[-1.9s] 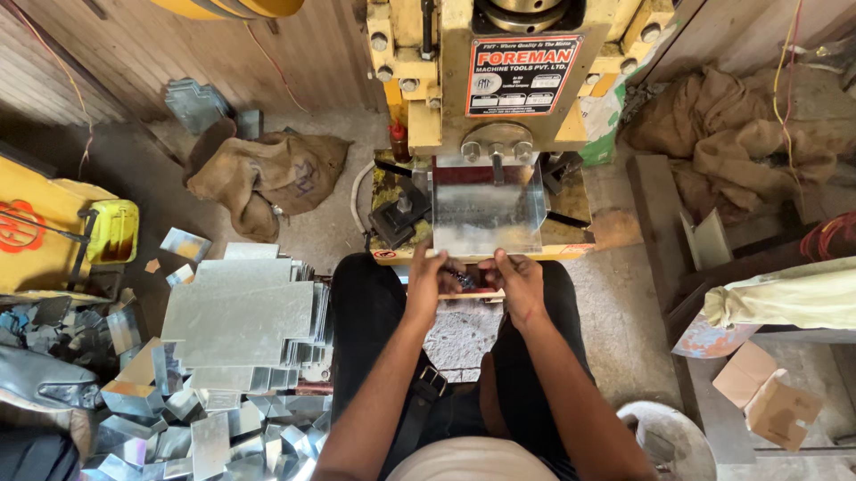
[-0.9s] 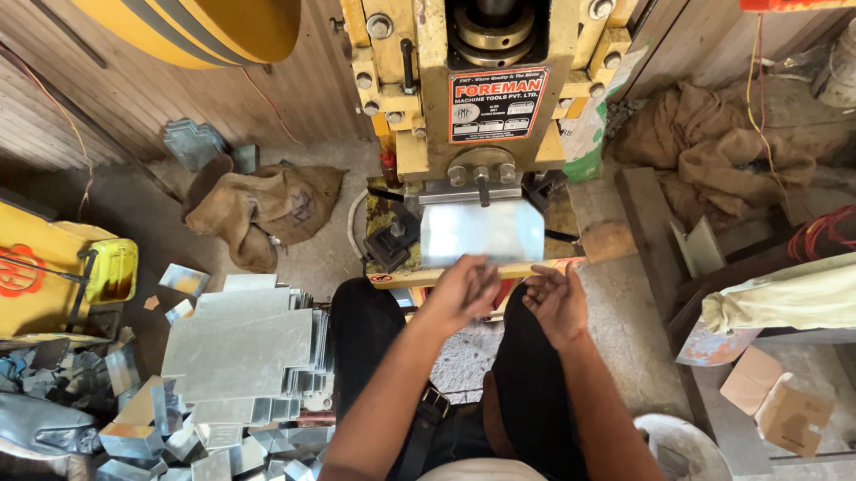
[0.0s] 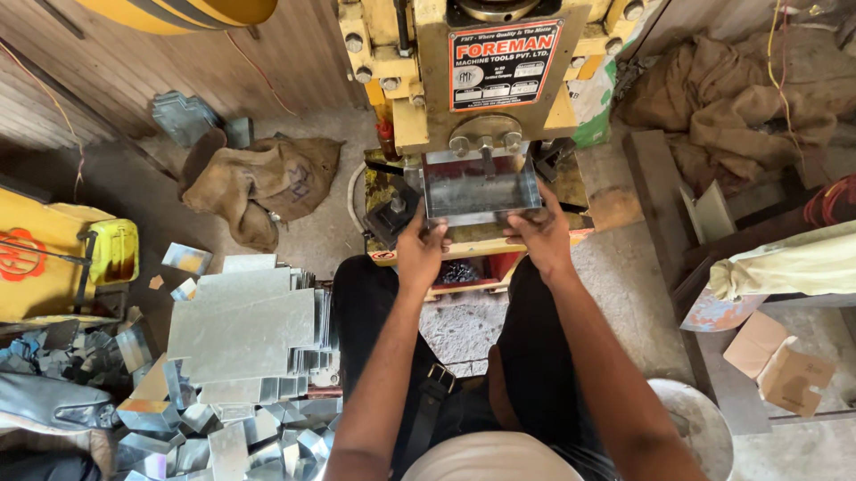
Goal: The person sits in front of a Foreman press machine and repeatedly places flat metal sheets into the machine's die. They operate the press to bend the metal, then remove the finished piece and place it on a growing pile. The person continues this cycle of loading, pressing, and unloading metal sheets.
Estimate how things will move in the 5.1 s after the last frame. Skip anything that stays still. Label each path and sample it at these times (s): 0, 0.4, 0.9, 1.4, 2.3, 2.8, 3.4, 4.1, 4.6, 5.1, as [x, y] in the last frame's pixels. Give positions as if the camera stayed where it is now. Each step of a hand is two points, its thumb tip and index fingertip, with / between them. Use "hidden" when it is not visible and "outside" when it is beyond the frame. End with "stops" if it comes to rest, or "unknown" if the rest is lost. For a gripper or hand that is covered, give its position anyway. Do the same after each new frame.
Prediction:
galvanized metal sheet: [481, 187] [480, 187] [490, 190] [432, 276] [167, 416] stops
galvanized metal sheet: [241, 326] [241, 326] [241, 326] [241, 326] [241, 326] [259, 347] [485, 234] [483, 224] [485, 214] [488, 237]
left hand: [443, 226]/[424, 196] [440, 223]/[417, 208] [446, 237]/[432, 209] [398, 294]/[401, 309] [229, 341]/[186, 344] [224, 367]/[212, 359] [440, 268]/[443, 262] [401, 241]/[435, 242] [399, 242]/[433, 230] [449, 263]/[429, 248]
right hand: [512, 221]/[534, 182] [512, 215]/[533, 186] [548, 211]/[548, 190] [470, 303]/[479, 261] [441, 309]/[429, 303] [467, 298]/[457, 289] [547, 263]/[549, 235] [569, 230]/[541, 224] [539, 203]/[522, 202] [561, 290]/[554, 284]

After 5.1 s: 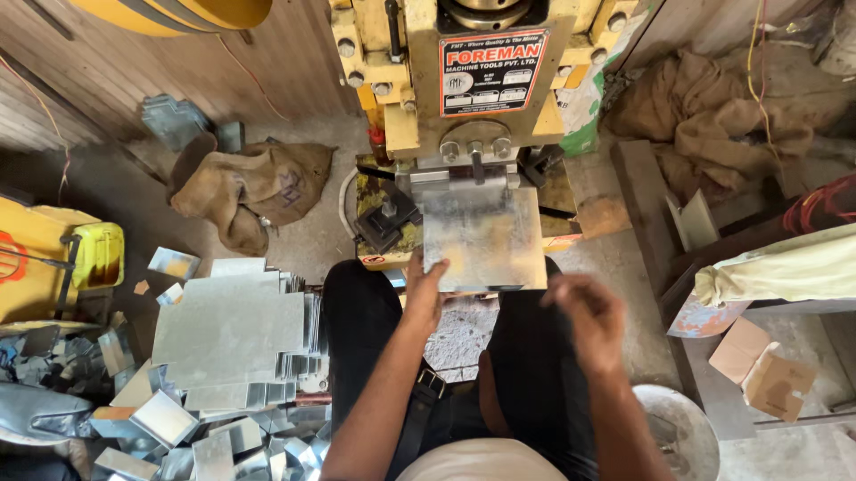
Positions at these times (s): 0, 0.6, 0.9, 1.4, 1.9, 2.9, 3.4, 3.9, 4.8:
galvanized metal sheet: [483, 239] [478, 222] [476, 221] [473, 214] [474, 214] [477, 195] [498, 267] [473, 209] [479, 216]
left hand: [444, 265]/[424, 250] [425, 257]/[433, 252] [406, 249]/[429, 247] [404, 241]/[442, 257] [440, 256]/[441, 248] [474, 236]/[478, 244] [446, 260]/[456, 264] [436, 253]/[416, 220] [447, 245]/[424, 214]
right hand: [555, 292]/[548, 286] [533, 249]/[539, 227] [555, 229]/[528, 225] [534, 218]/[524, 211] [493, 261]/[483, 266] [524, 260]/[506, 264] [573, 230]/[528, 220] [499, 239]/[521, 199] [505, 232]/[523, 206]

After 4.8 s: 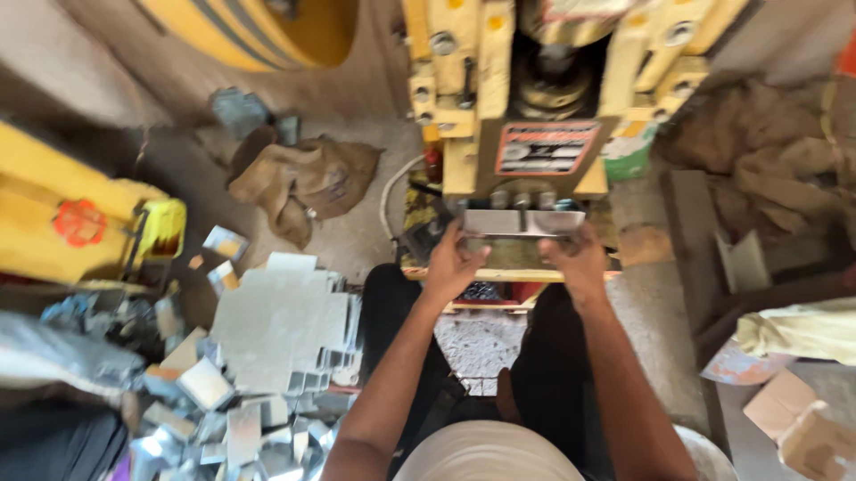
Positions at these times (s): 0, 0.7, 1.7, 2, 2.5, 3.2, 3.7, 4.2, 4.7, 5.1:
galvanized metal sheet: [522, 224] [415, 275] hidden hidden hidden hidden hidden hidden hidden hidden
galvanized metal sheet: [274, 321] [274, 321] [246, 301] [449, 296] [524, 247] [520, 245] [530, 226] [515, 244] [518, 253] [516, 231]
left hand: [487, 250]/[467, 216] [460, 345]/[468, 335] [231, 331]/[209, 334] [401, 281]/[399, 271] [471, 282]/[473, 284] [458, 261]/[468, 273] [433, 251]/[462, 259] [479, 287]/[503, 274] [461, 266]/[462, 261] [456, 259]/[467, 259]
right hand: [547, 243]/[567, 218] [480, 295]/[476, 272] [514, 303]/[504, 299] [525, 334]/[514, 297] [582, 276]/[585, 254] [592, 264]/[582, 250] [627, 244]/[583, 237] [531, 362]/[510, 342] [572, 283]/[579, 254] [581, 248]/[574, 235]

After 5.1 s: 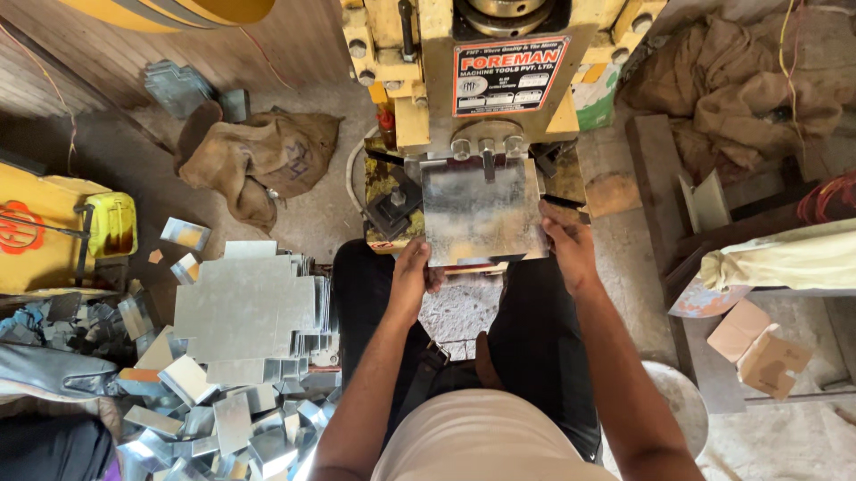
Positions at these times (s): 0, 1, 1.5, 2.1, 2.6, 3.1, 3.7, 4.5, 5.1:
galvanized metal sheet: [481, 210] [493, 205] [497, 208] [482, 202] [485, 187] [502, 249] [476, 187] [479, 185] [429, 251]
left hand: [424, 244]/[436, 243] [446, 243]/[454, 233] [464, 256]/[455, 240] [446, 251]/[435, 235] [479, 245]/[476, 238] [445, 248]/[457, 261] [437, 226]/[421, 199] [442, 221]/[415, 193] [429, 310]/[426, 293]
right hand: [547, 221]/[540, 208] [517, 245]/[513, 233] [503, 258]/[499, 253] [492, 246]/[484, 256] [507, 250]/[492, 256] [586, 219]/[528, 206] [507, 221]/[530, 181] [506, 215]/[538, 177] [474, 270]/[477, 246]

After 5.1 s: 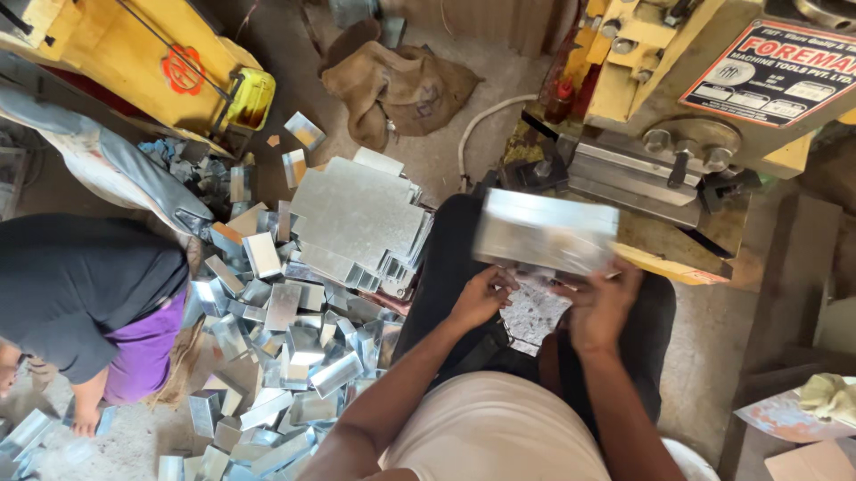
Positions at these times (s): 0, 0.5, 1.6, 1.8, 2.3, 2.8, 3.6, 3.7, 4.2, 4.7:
galvanized metal sheet: [546, 234] [275, 247] stops
galvanized metal sheet: [353, 214] [353, 214] [564, 263] [596, 249] [601, 225] [618, 212] [592, 235] [592, 234] [604, 216] [597, 221]
left hand: [511, 289]/[515, 273] [380, 200]/[348, 180] [528, 235]/[527, 218] [547, 249]/[544, 250] [543, 222]/[552, 228] [517, 205]/[541, 221] [547, 242]/[548, 241] [538, 229]/[540, 235] [546, 237]/[552, 224] [524, 219]/[546, 234]
right hand: [590, 270]/[601, 249] [531, 273]/[518, 264] [614, 304]/[620, 279] [642, 288]/[651, 264] [662, 264]/[669, 246] [715, 269]/[676, 248] [670, 309]/[662, 306] [687, 291]/[698, 272] [649, 286]/[664, 262] [703, 279]/[657, 255]

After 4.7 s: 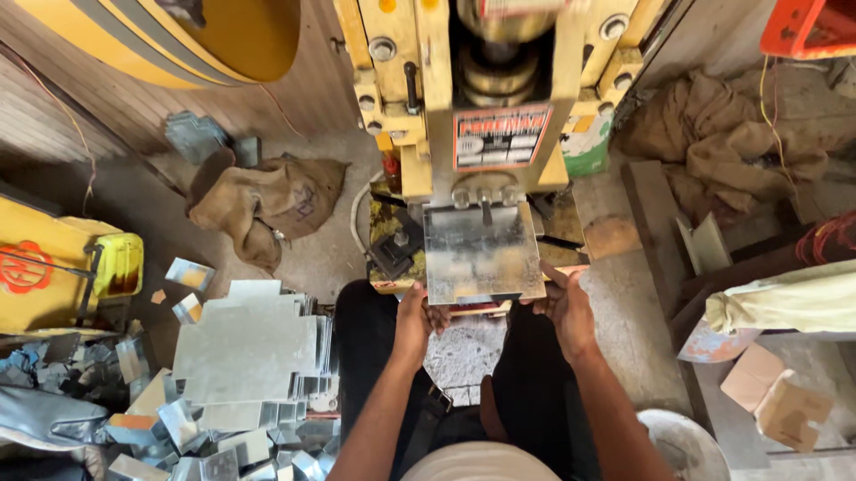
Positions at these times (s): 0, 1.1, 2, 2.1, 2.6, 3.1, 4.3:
galvanized metal sheet: [481, 253] [472, 246] [486, 239] [487, 239] [486, 221] [499, 257] [490, 228]
left hand: [416, 282]/[442, 286] [441, 287]/[440, 276] [457, 294]/[467, 296] [468, 311]/[481, 307] [485, 235]/[493, 257] [407, 258]/[449, 255] [463, 259]/[443, 236]
right hand: [577, 270]/[539, 262] [491, 299]/[488, 306] [504, 279]/[500, 285] [504, 279]/[500, 284] [541, 276]/[519, 288] [535, 254]/[553, 225] [512, 252]/[540, 218]

